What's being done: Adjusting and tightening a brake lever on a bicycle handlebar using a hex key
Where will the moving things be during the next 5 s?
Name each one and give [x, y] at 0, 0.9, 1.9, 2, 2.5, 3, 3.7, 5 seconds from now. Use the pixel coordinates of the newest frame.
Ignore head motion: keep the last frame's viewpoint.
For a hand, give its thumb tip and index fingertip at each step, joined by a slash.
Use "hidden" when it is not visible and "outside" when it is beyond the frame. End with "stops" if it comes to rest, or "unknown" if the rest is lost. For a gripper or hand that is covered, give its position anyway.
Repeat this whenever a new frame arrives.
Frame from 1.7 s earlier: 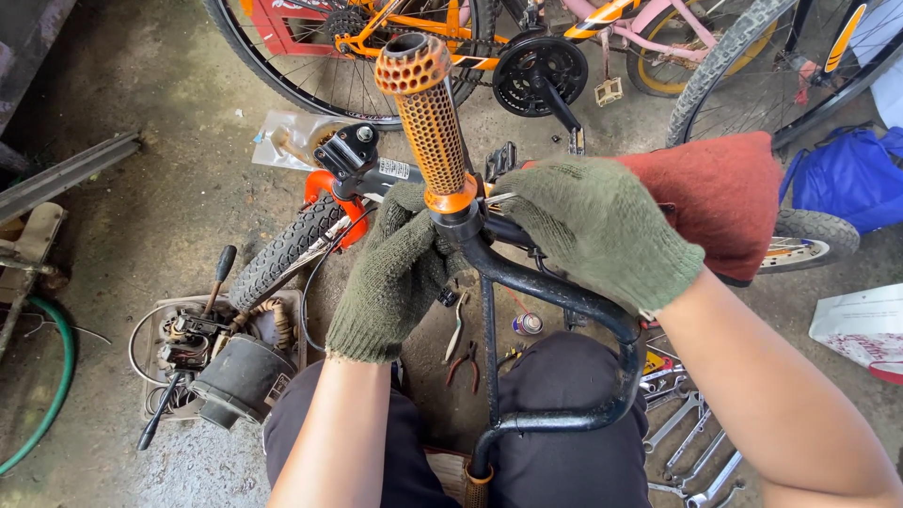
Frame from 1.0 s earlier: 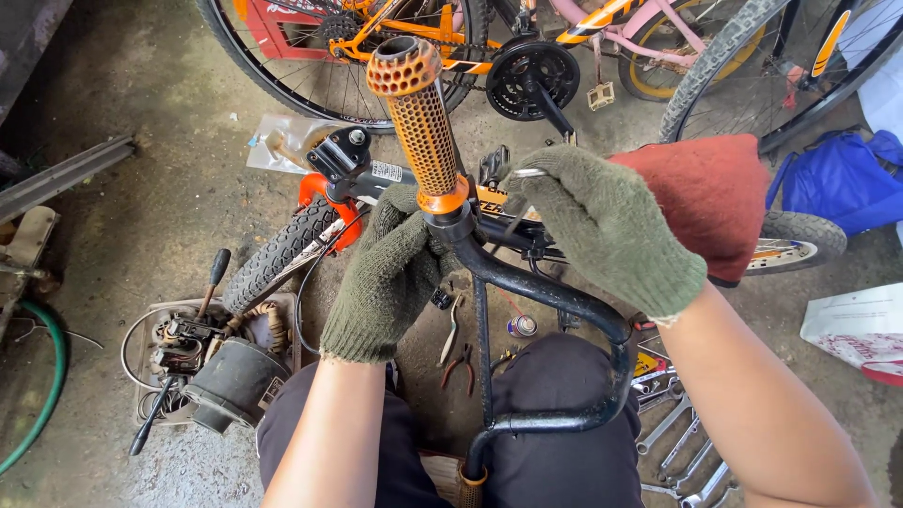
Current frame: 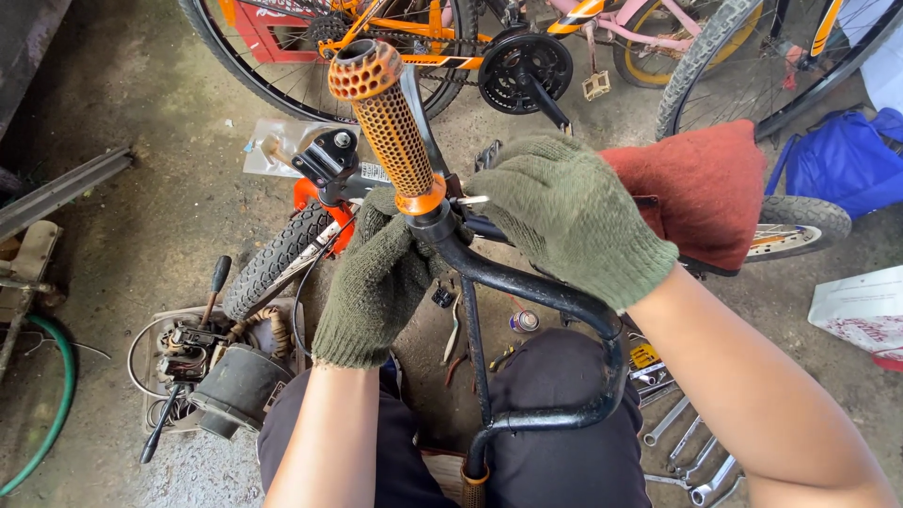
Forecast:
black handlebar with orange grips: [502, 279] [504, 279] [504, 282] [503, 284] [505, 281] [497, 275] [504, 310] [482, 249]
silver hex key: [474, 200] [474, 199] [484, 196] [485, 196] [541, 230] [535, 307] hidden [531, 285]
left hand: [407, 228]/[422, 184] [405, 232]/[418, 185] [408, 234]/[422, 184] [411, 236]/[425, 183] [428, 241]/[440, 189] [461, 264]/[443, 185] [512, 323]/[494, 248] [437, 239]/[433, 153]
right hand: [493, 214]/[478, 182] [494, 222]/[480, 191] [492, 210]/[466, 183] [493, 194]/[475, 175] [530, 249]/[507, 198] [539, 303]/[520, 252] [517, 259]/[499, 213] [502, 268]/[467, 213]

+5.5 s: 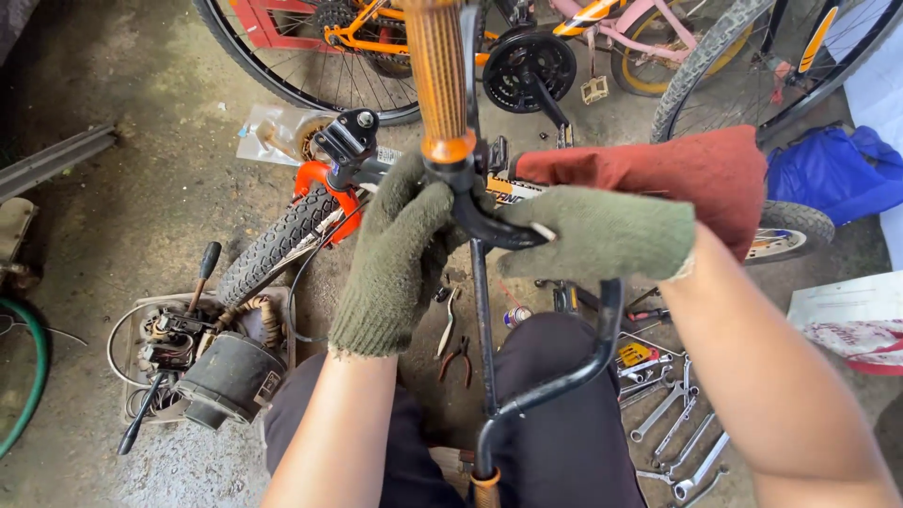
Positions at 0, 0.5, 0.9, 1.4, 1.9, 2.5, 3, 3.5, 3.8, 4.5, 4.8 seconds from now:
black handlebar with orange grips: [511, 237] [529, 249] [536, 256] [529, 256] [526, 259] stops
silver hex key: [543, 231] [552, 249] [574, 156] [598, 153] [524, 168] [508, 165] [506, 174] [503, 182] [517, 221] [548, 307] [619, 191]
left hand: [445, 196]/[456, 150] [495, 195]/[467, 165] [477, 199]/[457, 171] [471, 200]/[453, 173] [454, 201]/[463, 176] [456, 199]/[463, 178] [459, 203]/[467, 178] [463, 203]/[472, 178] [463, 205]/[475, 179] [459, 202]/[472, 176] [444, 202]/[452, 180]
right hand: [538, 252]/[511, 221] [540, 239]/[505, 179] [581, 172]/[554, 148] [603, 166]/[593, 147] [530, 187]/[519, 166] [517, 187]/[517, 150] [523, 191]/[524, 171] [516, 202]/[515, 182] [526, 200]/[507, 175] [579, 232]/[573, 210] [599, 201]/[581, 174]

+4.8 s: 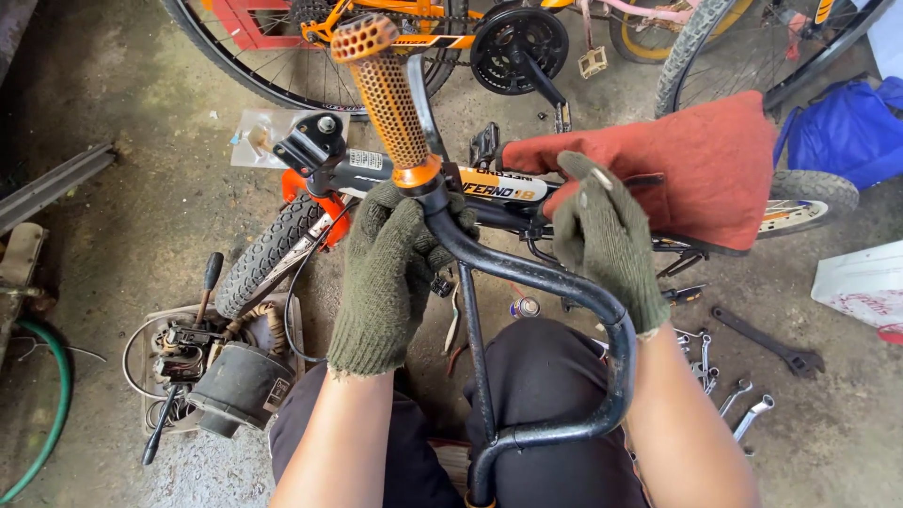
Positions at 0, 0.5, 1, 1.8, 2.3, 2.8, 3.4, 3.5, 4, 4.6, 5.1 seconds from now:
silver hex key: [601, 178] [489, 163] [467, 177] [469, 184] [485, 156] [476, 175] [502, 171] [496, 168] [474, 178] [494, 167] [485, 177]
left hand: [408, 208]/[418, 182] [400, 211]/[404, 180] [410, 207]/[424, 179] [415, 210]/[427, 187] [414, 204]/[419, 187] [414, 205]/[420, 186] [418, 204]/[425, 184] [419, 203]/[423, 183] [421, 204]/[423, 183] stops
right hand: [580, 190]/[560, 162] [504, 164]/[488, 146] [490, 197]/[479, 173] [505, 195]/[475, 161] [499, 167]/[489, 147] [494, 185]/[489, 184] [504, 183]/[497, 145] [504, 181]/[505, 141] [494, 195]/[487, 185] [498, 174]/[506, 149] [506, 197]/[491, 184]

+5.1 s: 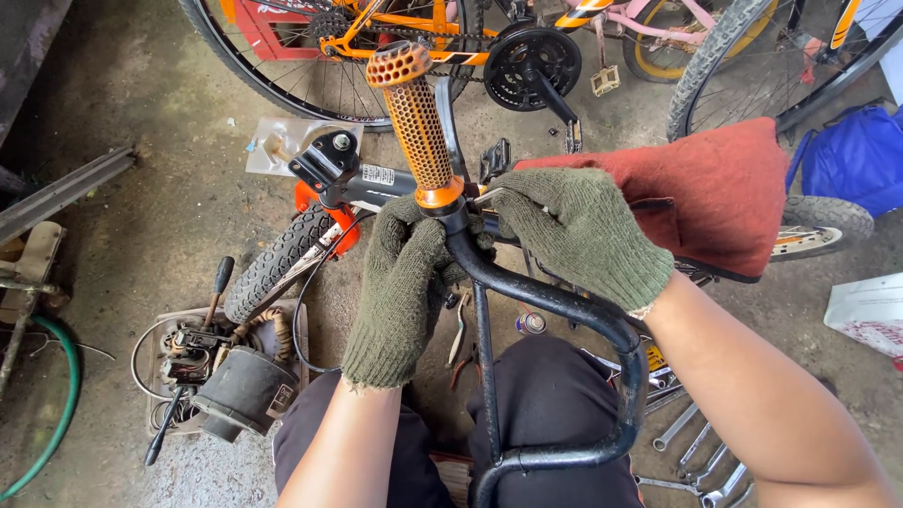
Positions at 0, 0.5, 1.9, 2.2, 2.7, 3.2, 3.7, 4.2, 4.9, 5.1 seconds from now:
silver hex key: [495, 193] [513, 84] [521, 117] [504, 199] [493, 199] [515, 183] [496, 197] [499, 209] [512, 199] [505, 196]
right hand: [515, 214]/[501, 201] [517, 182]/[493, 163] [517, 197]/[497, 178] [518, 217]/[513, 197] [513, 213]/[500, 187] [528, 200]/[514, 180] [520, 219]/[506, 200] [519, 215]/[502, 190] [527, 216]/[513, 197] [527, 225]/[512, 204]

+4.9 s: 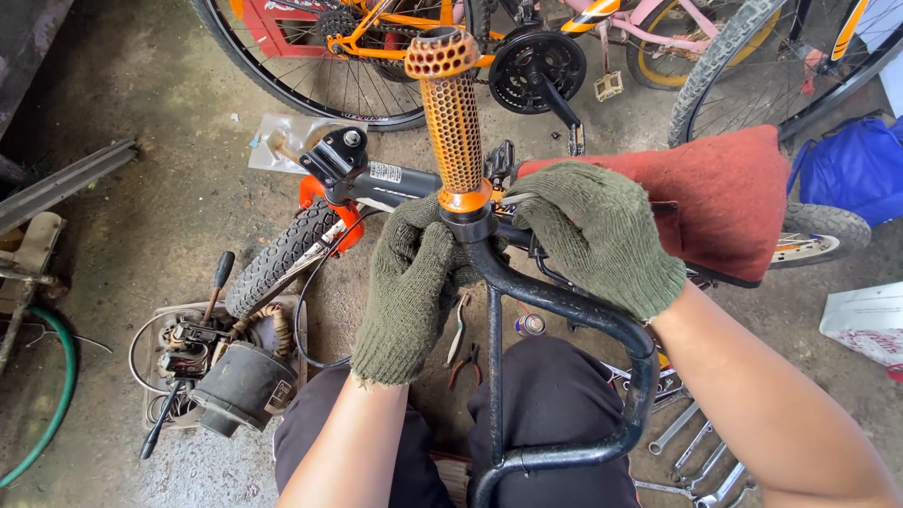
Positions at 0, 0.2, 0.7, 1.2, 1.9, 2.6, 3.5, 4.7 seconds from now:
silver hex key: [519, 198] [512, 195] [510, 199] [525, 117] [530, 216] [530, 222] [543, 219] [509, 206]
right hand: [534, 215]/[521, 196] [533, 224]/[519, 203] [525, 212]/[511, 183] [530, 184]/[515, 164] [525, 239]/[502, 192] [521, 239]/[500, 195] [517, 241]/[508, 187] [533, 227]/[525, 193]

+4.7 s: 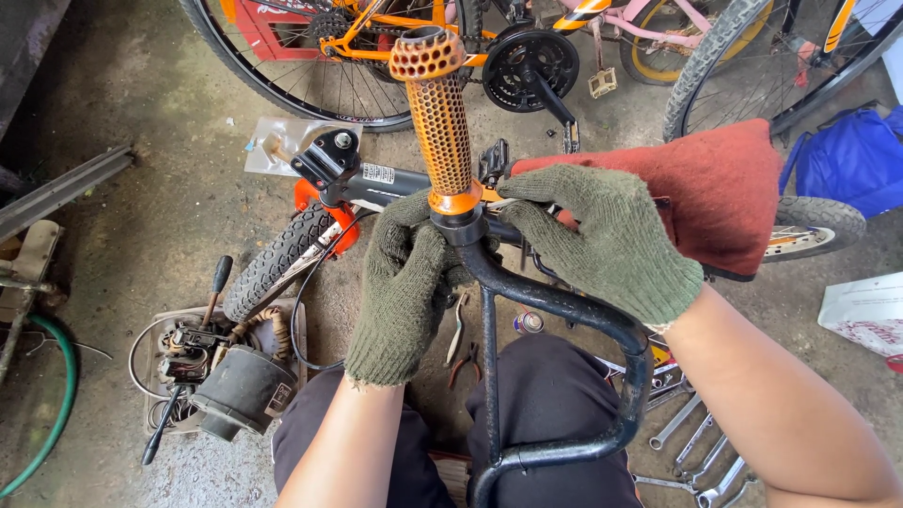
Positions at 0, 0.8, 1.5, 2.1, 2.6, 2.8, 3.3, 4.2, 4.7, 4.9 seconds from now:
silver hex key: [502, 203] [500, 196] [498, 205] [505, 193] [494, 202] [495, 204] [512, 253] [538, 328] [582, 196] [607, 121]
right hand: [527, 224]/[518, 190] [519, 209]/[519, 184] [523, 223]/[508, 190] [523, 204]/[521, 176] [520, 221]/[513, 190] [519, 226]/[512, 196] [525, 220]/[504, 186] [581, 246]/[572, 230] [556, 263]/[550, 211] [615, 167]/[594, 126]

